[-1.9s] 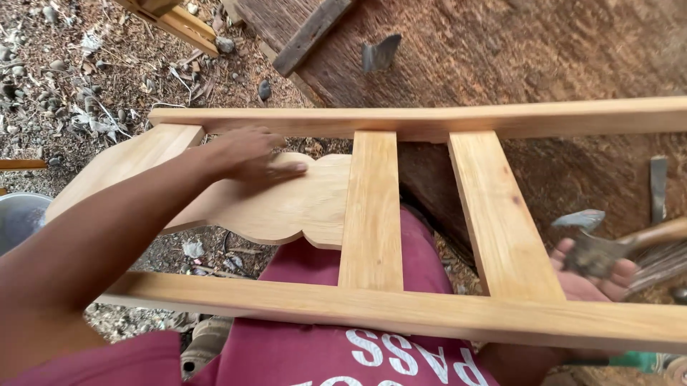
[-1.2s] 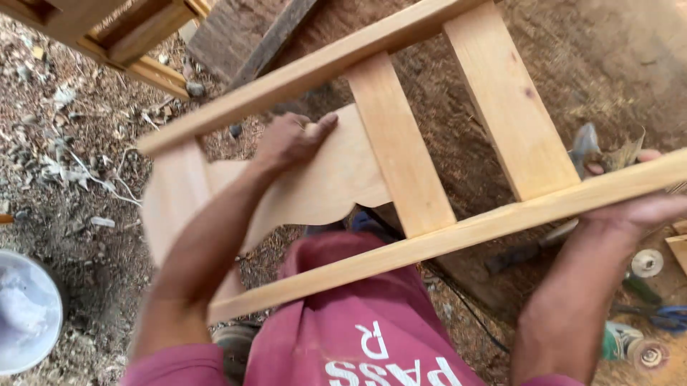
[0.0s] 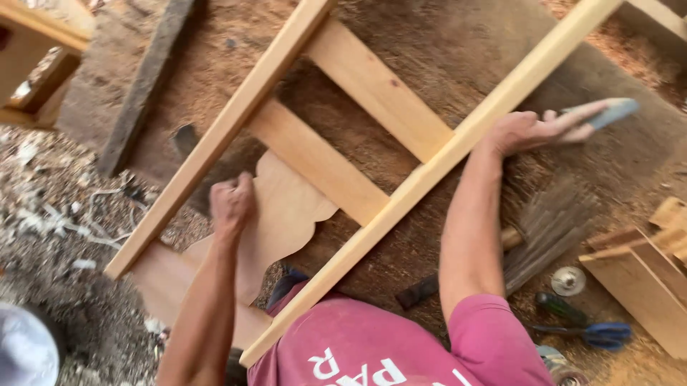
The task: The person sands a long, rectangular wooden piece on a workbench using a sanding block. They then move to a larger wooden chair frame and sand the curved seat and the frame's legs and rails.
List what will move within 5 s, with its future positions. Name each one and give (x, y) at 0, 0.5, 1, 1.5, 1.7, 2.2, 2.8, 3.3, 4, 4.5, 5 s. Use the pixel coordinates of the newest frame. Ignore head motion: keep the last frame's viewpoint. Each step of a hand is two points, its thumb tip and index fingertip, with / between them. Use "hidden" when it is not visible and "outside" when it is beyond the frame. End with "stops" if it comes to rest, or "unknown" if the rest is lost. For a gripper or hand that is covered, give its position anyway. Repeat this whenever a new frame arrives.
wooden chair back frame: (319, 163) (341, 147) (323, 159) (309, 164) (310, 163) (305, 167) (311, 162) (309, 168) (304, 171) (308, 170) (313, 167)
folded gray sandpaper: (610, 114) (439, 143) (223, 265) (221, 322) (178, 263) (179, 256) (219, 298) (211, 288) (157, 269) (165, 285) (182, 263)
left hand: (244, 175)/(244, 202) (247, 211)/(248, 222) (180, 316)/(207, 307) (168, 321)/(189, 297) (173, 322)/(201, 302) (161, 329)/(190, 300) (175, 318)/(205, 311) (171, 325)/(198, 316) (194, 340)/(191, 325) (197, 338)/(197, 323) (208, 331)/(182, 328)
right hand: (552, 114)/(607, 106) (473, 200)/(477, 143) (252, 307)/(205, 289) (247, 355)/(204, 328) (212, 283)/(164, 269) (208, 274)/(159, 269) (249, 328)/(203, 306) (244, 311)/(195, 296) (198, 281)/(143, 279) (198, 305)/(152, 295) (214, 274)/(168, 276)

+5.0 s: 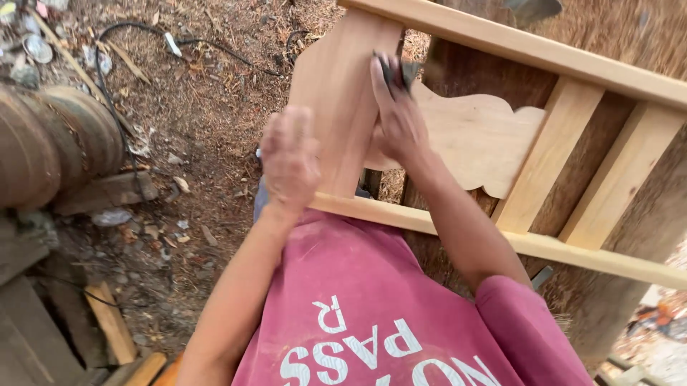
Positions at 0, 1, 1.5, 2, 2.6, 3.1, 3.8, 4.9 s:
wooden chair back frame: (550, 155) (550, 155) (550, 155) (550, 155) (551, 157) (531, 157) (518, 155) (502, 169)
folded gray sandpaper: (398, 73) (534, 174) (525, 178) (526, 177) (364, 154) (332, 169) (332, 41) (300, 154)
left hand: (313, 142)/(305, 111) (377, 105)/(380, 58) (376, 136)/(375, 137) (377, 132)/(378, 129) (292, 109)/(288, 88) (283, 118)/(290, 103) (281, 123)/(290, 112) (272, 155)/(304, 166)
right hand: (389, 115)/(375, 62) (499, 183)/(510, 154) (480, 199)/(508, 155) (479, 199)/(508, 152) (357, 194)/(331, 146) (322, 217)/(300, 165) (329, 93)/(303, 36) (299, 203)/(270, 147)

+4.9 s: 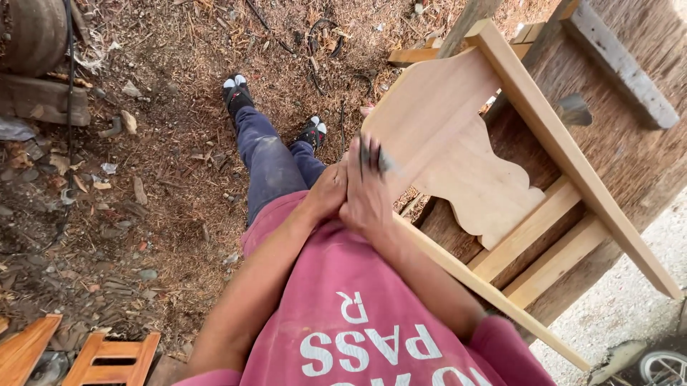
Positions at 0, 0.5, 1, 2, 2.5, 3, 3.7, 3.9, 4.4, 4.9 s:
wooden chair back frame: (526, 228) (527, 225) (528, 231) (538, 232) (543, 232) (543, 232) (561, 232) (561, 232) (558, 216) (554, 213)
folded gray sandpaper: (378, 159) (397, 149) (405, 135) (461, 78) (452, 90) (445, 103) (504, 157) (500, 171) (472, 109) (456, 104)
left hand: (350, 150)/(366, 169) (356, 153)/(366, 156) (357, 156)/(367, 155) (363, 160)/(371, 156) (363, 158)/(373, 163) (369, 154)/(376, 146) (446, 150)/(453, 91) (425, 147)/(441, 94) (536, 58)/(511, 63) (545, 41)/(526, 54)
right hand: (351, 203)/(355, 142) (363, 180)/(369, 123) (361, 155)/(376, 105) (415, 110)/(437, 43) (406, 109)/(435, 61) (398, 123)/(424, 70) (519, 170)/(508, 138) (491, 187)/(499, 160) (421, 114)/(464, 71) (411, 117)/(450, 70)

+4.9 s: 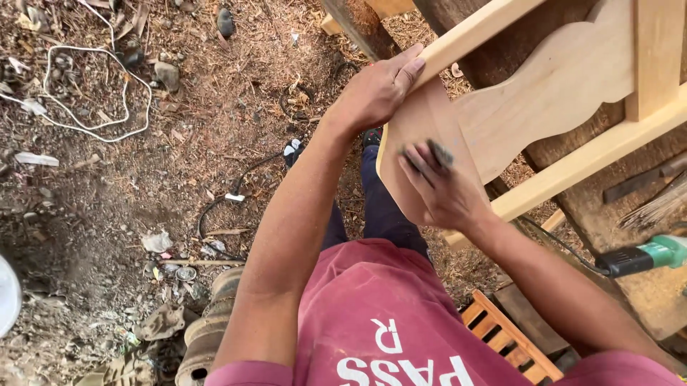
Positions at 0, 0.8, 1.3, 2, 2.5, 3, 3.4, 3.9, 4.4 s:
wooden chair back frame: (657, 43) (663, 31) (659, 38) (663, 44) (659, 41) (658, 38) (655, 41) (667, 58) outside
folded gray sandpaper: (436, 153) (427, 103) (470, 110) (470, 66) (472, 111) (461, 79) (461, 104) (477, 144) (483, 149)
left hand: (421, 61)/(420, 43) (423, 63)/(431, 51) (423, 65)/(424, 90) (420, 49)/(402, 91) (408, 49)/(401, 84) (406, 52)/(397, 85) (415, 56)/(410, 76) (410, 49)/(413, 70) (429, 41)/(417, 70)
right hand: (427, 201)/(402, 157) (427, 148)/(386, 123) (472, 150)/(431, 134) (466, 123)/(423, 103) (472, 158)/(438, 130) (457, 136)/(420, 102) (447, 169)/(416, 114) (459, 199)/(433, 148) (448, 194)/(440, 144)

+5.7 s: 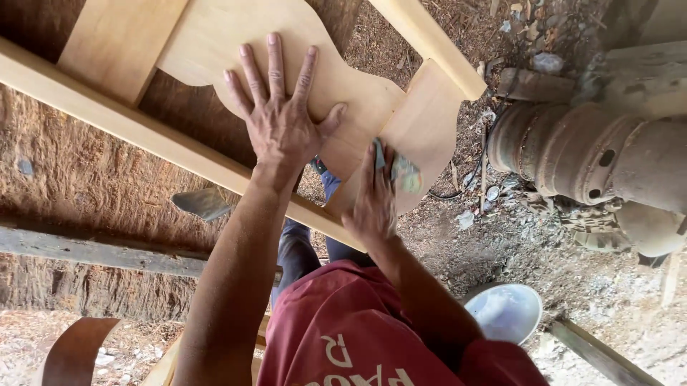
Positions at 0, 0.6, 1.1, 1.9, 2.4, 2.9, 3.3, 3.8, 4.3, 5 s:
folded gray sandpaper: (397, 166) (458, 103) (457, 87) (447, 104) (462, 98) (453, 118) (458, 101) (449, 155) (477, 135) (480, 142)
right hand: (350, 210)/(373, 147) (410, 120)/(433, 69) (397, 117)/(431, 63) (396, 120)/(427, 67) (405, 124)/(434, 66) (389, 150)/(425, 90) (393, 131)/(426, 73) (388, 182)/(424, 126) (420, 155)/(457, 103) (422, 167)/(456, 114)

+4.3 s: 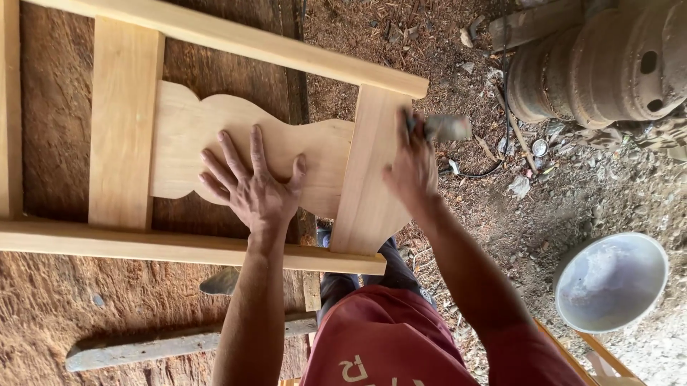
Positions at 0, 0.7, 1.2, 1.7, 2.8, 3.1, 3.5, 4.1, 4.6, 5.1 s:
folded gray sandpaper: (438, 128) (443, 133) (440, 111) (422, 158) (438, 199) (436, 225) (431, 180) (373, 133) (194, 122) (205, 123)
left hand: (302, 159)/(253, 125) (302, 159)/(253, 125) (304, 160)/(255, 127) (306, 159)/(255, 128) (303, 158)/(256, 126) (304, 157)/(255, 126) (301, 157)/(254, 123) (291, 172)/(243, 134) (277, 217)/(234, 241) (299, 256)/(267, 280)
right hand: (396, 166)/(403, 109) (401, 178)/(407, 119) (394, 162)/(404, 101) (382, 212)/(389, 150) (403, 231)/(409, 177) (374, 258)/(404, 204) (401, 210)/(403, 161) (383, 182)/(334, 128) (252, 161)/(185, 167) (256, 147)/(191, 165)

